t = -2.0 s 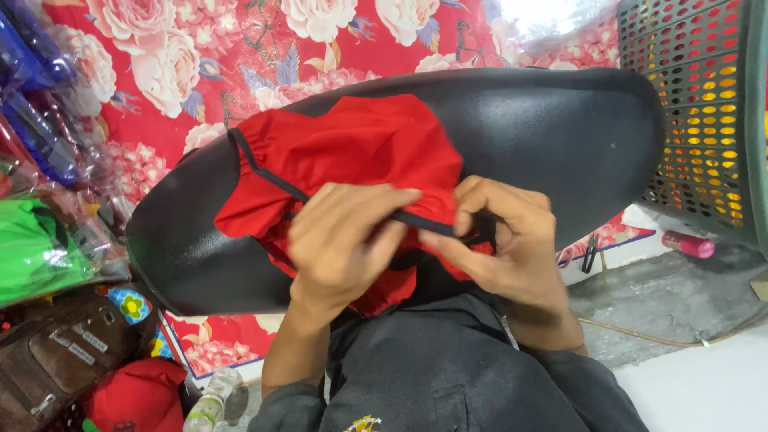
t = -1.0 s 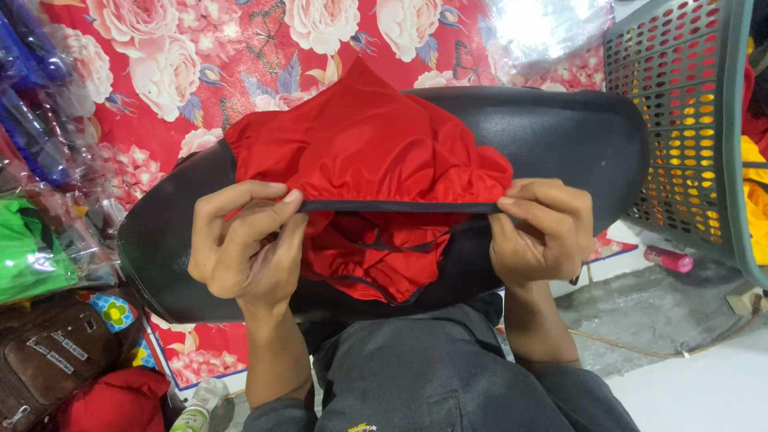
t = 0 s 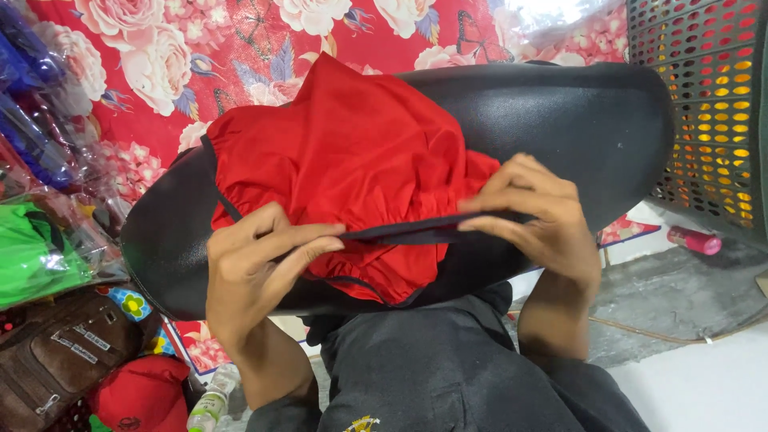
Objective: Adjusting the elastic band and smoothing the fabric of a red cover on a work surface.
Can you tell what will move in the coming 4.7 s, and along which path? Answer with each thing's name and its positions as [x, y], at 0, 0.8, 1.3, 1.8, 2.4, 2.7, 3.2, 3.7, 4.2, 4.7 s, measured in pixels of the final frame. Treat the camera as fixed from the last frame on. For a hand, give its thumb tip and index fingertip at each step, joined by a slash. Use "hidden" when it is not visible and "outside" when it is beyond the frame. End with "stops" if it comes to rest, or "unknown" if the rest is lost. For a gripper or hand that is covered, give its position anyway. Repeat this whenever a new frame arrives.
red fabric seat cover with black elastic trim: [348, 174] [353, 172] [352, 162] [353, 157] [352, 144] [350, 146] [348, 147] [343, 146] [371, 154] [363, 145]
left hand: [337, 234]/[335, 225] [296, 181]/[305, 212] [295, 175]/[288, 179] [270, 184]/[266, 162] [416, 195]/[430, 189] [426, 193]/[423, 193] [432, 210]/[417, 203] [369, 203]/[375, 213] [366, 245]/[369, 254] [379, 209]/[381, 216]
right hand: [461, 215]/[463, 202] [497, 165]/[491, 194] [456, 223]/[468, 198] [492, 192]/[482, 201] [485, 208]/[488, 210] [480, 200]/[484, 211] [492, 182]/[498, 191] [479, 183]/[479, 191] [595, 199]/[573, 206] [460, 186]/[462, 185]

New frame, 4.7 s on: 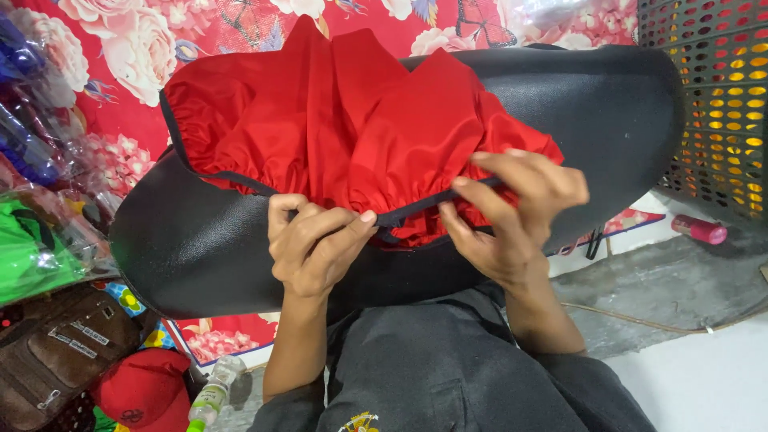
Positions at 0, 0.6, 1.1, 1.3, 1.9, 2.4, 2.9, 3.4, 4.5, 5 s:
red fabric seat cover with black elastic trim: [354, 142] [346, 138] [354, 140] [350, 140] [345, 141] [337, 142] [339, 143] [346, 142] [368, 145] [319, 207]
left hand: [372, 209]/[375, 216] [332, 213]/[350, 225] [336, 206]/[346, 222] [374, 203]/[373, 209] [372, 199]/[366, 226] [359, 187]/[359, 227] [356, 189]/[357, 231] [354, 197]/[357, 230] [403, 254]/[365, 232] [149, 375]/[139, 357]
right hand: [458, 184]/[460, 183] [498, 178]/[493, 191] [520, 177]/[518, 190] [484, 183]/[487, 189] [480, 188]/[483, 219] [477, 172]/[483, 208] [489, 176]/[494, 209] [505, 197]/[490, 207] [553, 213]/[546, 231] [492, 238]/[501, 239]

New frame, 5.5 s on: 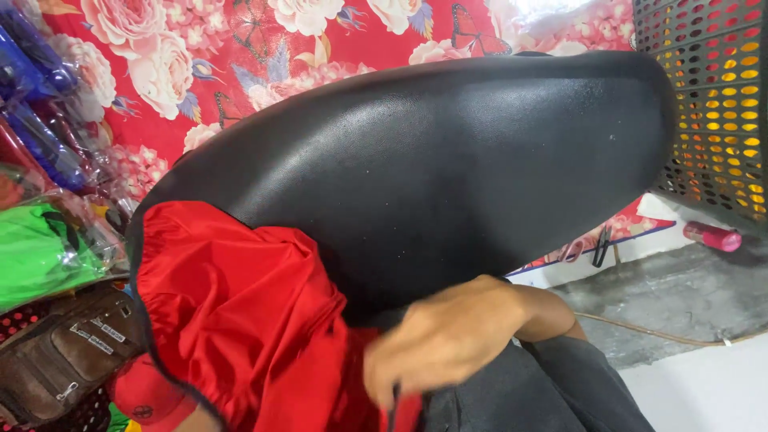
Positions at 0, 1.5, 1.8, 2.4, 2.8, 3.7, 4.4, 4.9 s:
red fabric seat cover with black elastic trim: [246, 318] [346, 240] [342, 242] [341, 249] [338, 251] [341, 252] [329, 240] [350, 259]
right hand: [404, 388]/[388, 398] [487, 167]/[464, 166] [472, 155]/[457, 170] [531, 169]/[528, 191] [544, 168]/[534, 192] [496, 157]/[507, 190] [483, 174]/[487, 177] [475, 177]/[480, 189]

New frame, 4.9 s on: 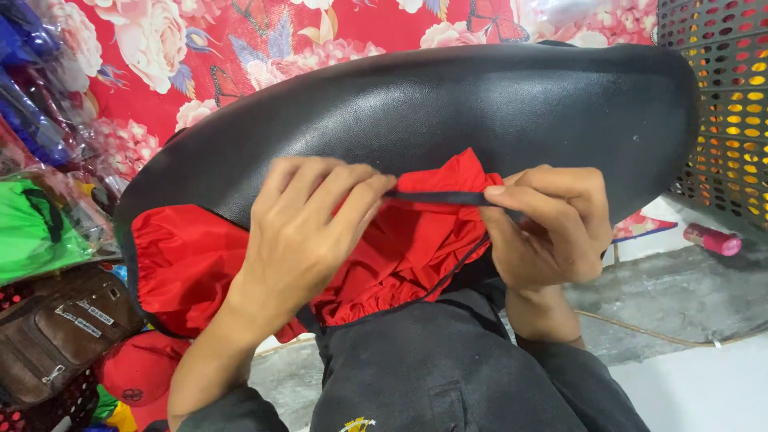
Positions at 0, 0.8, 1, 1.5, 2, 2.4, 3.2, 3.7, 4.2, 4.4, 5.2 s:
red fabric seat cover with black elastic trim: [354, 258] [373, 211] [372, 212] [378, 203] [366, 206] [355, 212] [359, 178] [359, 179] [350, 225] [354, 252] [322, 373]
left hand: [382, 187]/[380, 177] [256, 199]/[257, 216] [265, 181]/[270, 200] [295, 172]/[302, 187] [274, 180]/[269, 199] [317, 183]/[317, 174] [305, 102]/[309, 120] [302, 100]/[308, 113] [303, 157]/[305, 151] [245, 197]/[264, 212] [161, 299]/[124, 365]
right hand: [491, 174]/[499, 189] [575, 128]/[554, 159] [519, 136]/[525, 146] [517, 120]/[489, 144] [577, 137]/[565, 163] [483, 170]/[497, 154] [496, 80]/[508, 115] [508, 82]/[520, 116] [480, 147]/[481, 146] [532, 159]/[516, 176] [481, 278]/[485, 315]

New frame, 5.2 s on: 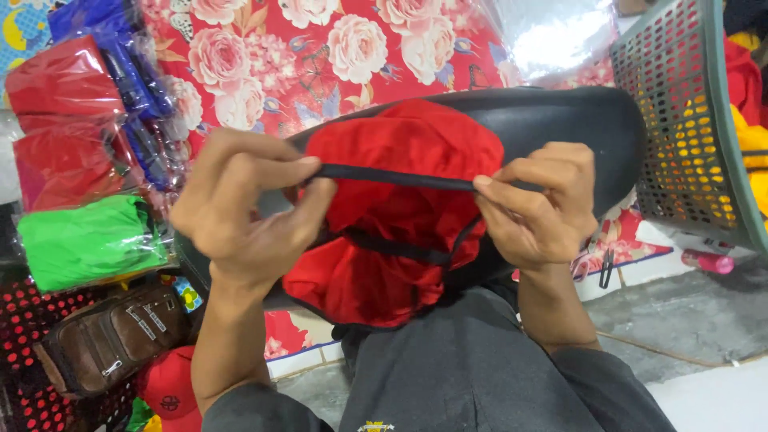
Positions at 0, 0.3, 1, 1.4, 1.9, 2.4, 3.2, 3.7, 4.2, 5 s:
red fabric seat cover with black elastic trim: [390, 210] [401, 142] [441, 132] [449, 143] [434, 144] [423, 145] [424, 157] [419, 144] [425, 143] [423, 138]
left hand: [317, 150]/[302, 171] [250, 166]/[225, 185] [342, 174]/[344, 173] [341, 184]/[349, 186] [303, 197]/[307, 201] [310, 188]/[311, 184] [305, 164]/[311, 190] [341, 170]/[341, 163] [372, 187]/[344, 149] [343, 143]/[354, 142]
right hand: [480, 166]/[484, 181] [529, 115]/[534, 133] [471, 116]/[468, 121] [510, 133]/[507, 143] [544, 149]/[526, 154] [503, 133]/[497, 134] [497, 123]/[492, 144] [463, 134]/[463, 130] [468, 150]/[473, 162] [485, 138]/[474, 143]

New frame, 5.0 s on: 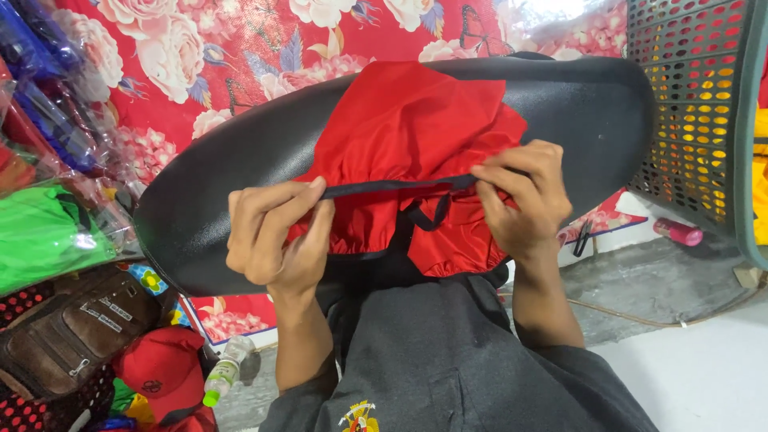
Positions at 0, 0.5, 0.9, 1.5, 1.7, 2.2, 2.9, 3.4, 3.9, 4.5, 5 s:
red fabric seat cover with black elastic trim: [414, 168] [417, 165] [413, 167] [412, 168] [409, 168] [411, 183] [406, 188] [404, 185] [402, 189] [406, 177] [404, 176]
left hand: [313, 180]/[328, 184] [289, 193]/[296, 205] [273, 200]/[281, 210] [342, 192]/[346, 191] [337, 188]/[341, 191] [315, 183]/[324, 200] [317, 196]/[321, 205] [281, 193]/[291, 203] [389, 238]/[369, 210] [426, 190]/[421, 183] [386, 187]/[383, 191]
right hand: [487, 160]/[475, 169] [552, 166]/[530, 170] [539, 160]/[522, 169] [437, 197]/[441, 174] [459, 189]/[445, 183] [479, 172]/[473, 201] [485, 187]/[485, 204] [483, 161]/[469, 180] [466, 187]/[464, 208] [465, 187]/[462, 183] [510, 159]/[513, 166]

